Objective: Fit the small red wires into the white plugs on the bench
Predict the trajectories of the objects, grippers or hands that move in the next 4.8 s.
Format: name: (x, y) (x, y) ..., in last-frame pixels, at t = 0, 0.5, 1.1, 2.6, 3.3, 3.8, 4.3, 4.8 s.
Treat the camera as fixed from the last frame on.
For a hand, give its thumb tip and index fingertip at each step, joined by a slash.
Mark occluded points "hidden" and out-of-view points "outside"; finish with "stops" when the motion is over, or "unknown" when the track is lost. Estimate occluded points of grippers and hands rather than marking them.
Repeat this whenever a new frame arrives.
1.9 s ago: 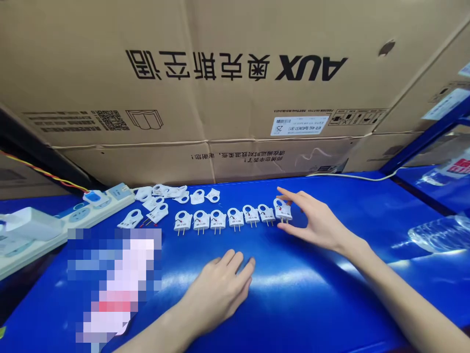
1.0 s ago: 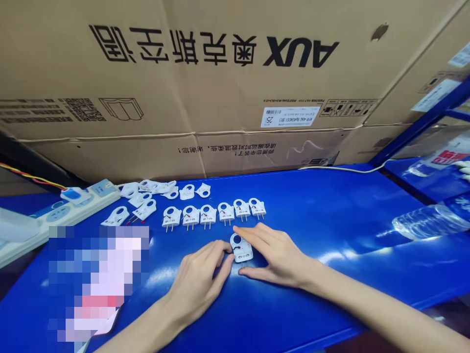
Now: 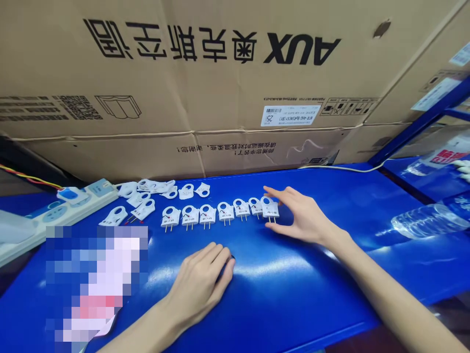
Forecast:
white plug with ring handle: (256, 206) (256, 206) (257, 205) (238, 247) (256, 207) stops
white plug with ring handle: (242, 208) (242, 208) (242, 208) (242, 208) (242, 208) (242, 208) (244, 221) (236, 239)
small red and black wire: (253, 207) (253, 207) (254, 205) (232, 248) (233, 259) (232, 259) hidden hidden
small red and black wire: (239, 208) (239, 208) (239, 208) (239, 208) (239, 208) (239, 208) (241, 222) (233, 241)
left hand: (231, 259)/(230, 265) (230, 257)/(230, 265) (230, 257)/(231, 262) (227, 254)/(230, 254) (229, 259)/(234, 259) (227, 255)/(232, 253) (228, 253)/(231, 253) (228, 254)/(232, 243)
right hand: (267, 224)/(262, 188) (266, 224)/(264, 188) (260, 222)/(256, 190) (242, 265)/(233, 234) (258, 221)/(254, 199) (256, 224)/(257, 202) (249, 237)/(244, 231) (250, 247)/(243, 247)

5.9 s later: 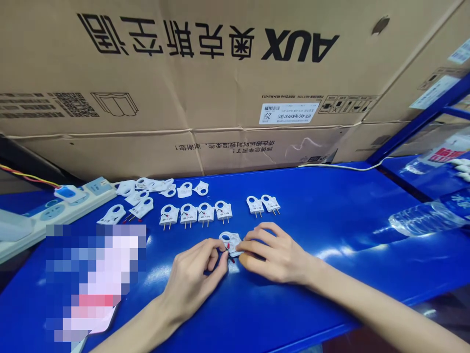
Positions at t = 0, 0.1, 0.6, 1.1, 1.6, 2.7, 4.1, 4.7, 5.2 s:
white plug with ring handle: (231, 243) (234, 237) (241, 207) (238, 206) (235, 213) (235, 213) (235, 213) (236, 202) (237, 202)
white plug with ring handle: (223, 210) (223, 210) (223, 210) (223, 210) (224, 226) (227, 238) (223, 228) (222, 210) (222, 207)
small red and black wire: (220, 209) (220, 209) (220, 209) (220, 209) (221, 228) (223, 238) (228, 256) (228, 256) hidden
left hand: (224, 252)/(225, 253) (224, 253)/(225, 254) (225, 254)/(228, 256) (224, 248)/(225, 249) (222, 245)/(222, 238) (220, 246)/(222, 244) (221, 247)/(228, 234) (221, 246)/(227, 229) (223, 250)/(226, 257)
right hand: (244, 254)/(245, 260) (247, 248)/(246, 252) (250, 214)/(245, 213) (244, 220)/(235, 210) (238, 236)/(232, 231) (238, 248)/(237, 249) (238, 235)/(229, 231) (230, 217)/(227, 214) (221, 223)/(211, 215)

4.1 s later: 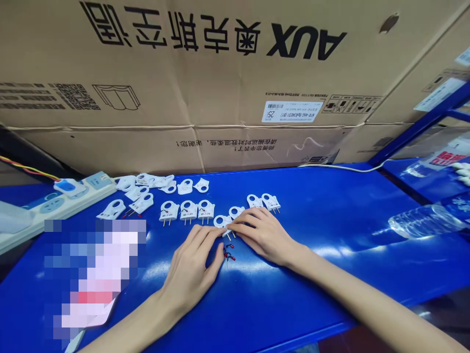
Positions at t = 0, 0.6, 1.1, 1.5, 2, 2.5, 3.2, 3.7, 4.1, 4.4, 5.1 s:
white plug with ring handle: (236, 212) (237, 200) stops
white plug with ring handle: (224, 225) (223, 207) stops
white plug with ring handle: (206, 209) (206, 209) (206, 209) (206, 211) (235, 226) (228, 239) (232, 223) (227, 231) (212, 217) (209, 218) (207, 209)
small red and black wire: (203, 209) (203, 209) (203, 209) (203, 211) (232, 230) (224, 240) (227, 248) hidden hidden hidden hidden
left hand: (221, 244)/(228, 231) (221, 243)/(227, 226) (222, 248)/(225, 255) (225, 247)/(225, 254) (222, 243)/(222, 240) (223, 245)/(224, 245) (225, 249)/(226, 242) (224, 245)/(227, 239) (210, 229)/(210, 225) (205, 227)/(206, 220) (201, 232)/(209, 215)
right hand: (238, 233)/(228, 228) (230, 215)/(227, 212) (221, 220)/(212, 212) (212, 221)/(209, 216) (249, 230)/(242, 229) (242, 246)/(234, 245) (245, 230)/(238, 228) (237, 241)/(232, 236) (241, 234)/(234, 227) stops

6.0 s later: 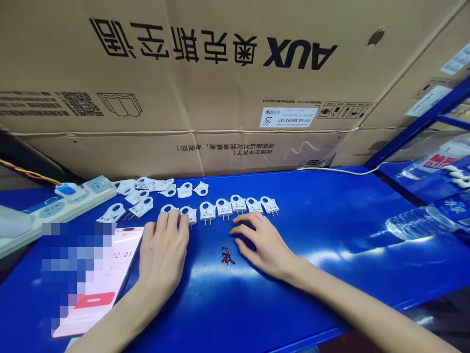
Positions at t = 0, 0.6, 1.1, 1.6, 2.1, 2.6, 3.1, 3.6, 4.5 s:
white plug with ring handle: (189, 214) (220, 228) (228, 230) (227, 239) (227, 237) (226, 239) (232, 224) (225, 229) (192, 213)
small red and black wire: (203, 222) (217, 228) (224, 231) (223, 240) (224, 237) (222, 241) (227, 249) hidden hidden
left hand: (180, 227)/(187, 220) (213, 239)/(216, 232) (220, 243)/(219, 236) (218, 242)/(221, 238) (219, 243)/(222, 239) (217, 241)/(220, 243) (224, 247)/(227, 248) (218, 240)/(221, 235) (177, 220)/(182, 210)
right hand: (239, 240)/(231, 235) (234, 242)/(229, 228) (241, 238)/(234, 236) (240, 243)/(232, 243) (240, 243)/(233, 243) (239, 245)/(232, 244) (243, 232)/(237, 228) (236, 241)/(231, 234) (237, 239)/(231, 233)

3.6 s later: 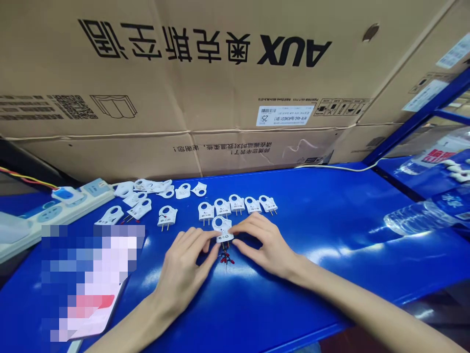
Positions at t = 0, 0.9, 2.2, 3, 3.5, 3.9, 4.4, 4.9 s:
white plug with ring handle: (222, 229) (189, 214) stops
white plug with ring handle: (167, 216) (167, 210) (223, 235) (229, 244) (233, 234) (234, 232) (229, 241) (172, 216)
small red and black wire: (164, 216) hidden (218, 236) (225, 245) (223, 250) (225, 250) hidden hidden
left hand: (216, 240)/(219, 235) (175, 221)/(180, 211) (213, 248)/(218, 243) (219, 250)/(223, 248) (218, 249)/(221, 251) (220, 251)/(225, 242) (220, 252)/(225, 248) (167, 222)/(163, 222)
right hand: (235, 241)/(229, 234) (236, 239)/(229, 233) (235, 234)/(230, 220) (232, 244)/(230, 243) (237, 232)/(235, 230) (238, 228)/(241, 226) (234, 235)/(235, 235) (237, 234)/(232, 235)

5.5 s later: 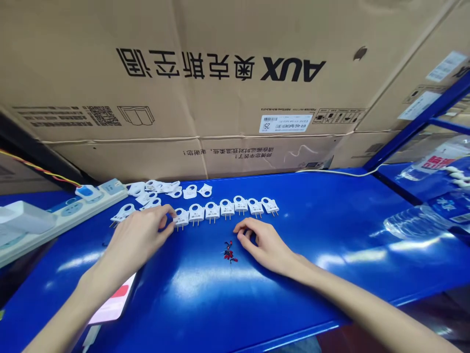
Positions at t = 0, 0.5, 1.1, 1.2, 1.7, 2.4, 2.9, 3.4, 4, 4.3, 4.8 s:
white plug with ring handle: (269, 205) (269, 205) (269, 205) (269, 205) (269, 205) (270, 205) (270, 205) (272, 203) (240, 226) (239, 227) (236, 230)
left hand: (175, 219)/(174, 220) (199, 270)/(194, 243) (172, 270)/(169, 245) (171, 269)/(169, 244) (164, 261)/(163, 239) (236, 257)/(240, 252) (215, 238)/(222, 237) (219, 238)/(224, 237) (223, 243)/(227, 241) (226, 243)/(230, 243) (226, 240)/(228, 247)
right hand: (240, 235)/(235, 235) (241, 236)/(234, 234) (240, 236)/(233, 234) (240, 236)/(233, 234) (240, 236)/(232, 234) (259, 215)/(251, 209) (278, 207)/(270, 200) (279, 210)/(274, 205) (250, 235)/(243, 231) (248, 235)/(242, 231) (245, 237)/(240, 233)

